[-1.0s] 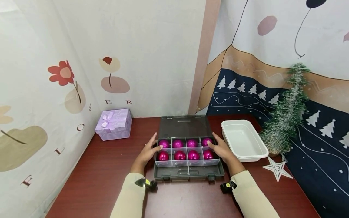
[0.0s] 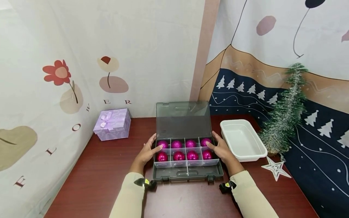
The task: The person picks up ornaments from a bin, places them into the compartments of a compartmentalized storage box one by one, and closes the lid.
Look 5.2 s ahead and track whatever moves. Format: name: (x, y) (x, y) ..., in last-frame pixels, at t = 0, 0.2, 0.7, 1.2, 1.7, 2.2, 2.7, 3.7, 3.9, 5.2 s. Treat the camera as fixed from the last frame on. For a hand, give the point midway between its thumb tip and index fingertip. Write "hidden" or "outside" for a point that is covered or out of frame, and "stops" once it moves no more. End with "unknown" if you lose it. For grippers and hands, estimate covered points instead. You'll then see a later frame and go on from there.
left hand: (153, 140) (153, 140) (153, 136) (153, 134) (151, 128) (150, 131) (148, 140) (150, 157) (150, 158) (154, 166)
right hand: (205, 137) (205, 136) (206, 133) (204, 131) (208, 125) (213, 126) (215, 136) (214, 155) (213, 156) (211, 165)

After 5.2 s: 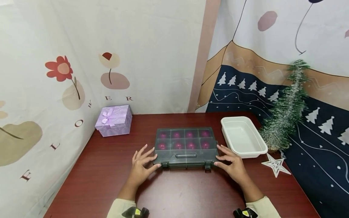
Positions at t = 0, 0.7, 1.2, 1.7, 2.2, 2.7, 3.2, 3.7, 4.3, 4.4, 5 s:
left hand: (154, 162) (176, 158) (198, 164) (199, 166) unknown
right hand: (211, 161) (210, 161) (209, 163) (205, 166) (204, 166) (205, 164) (205, 163) (204, 164) (197, 159) (194, 159) (188, 162)

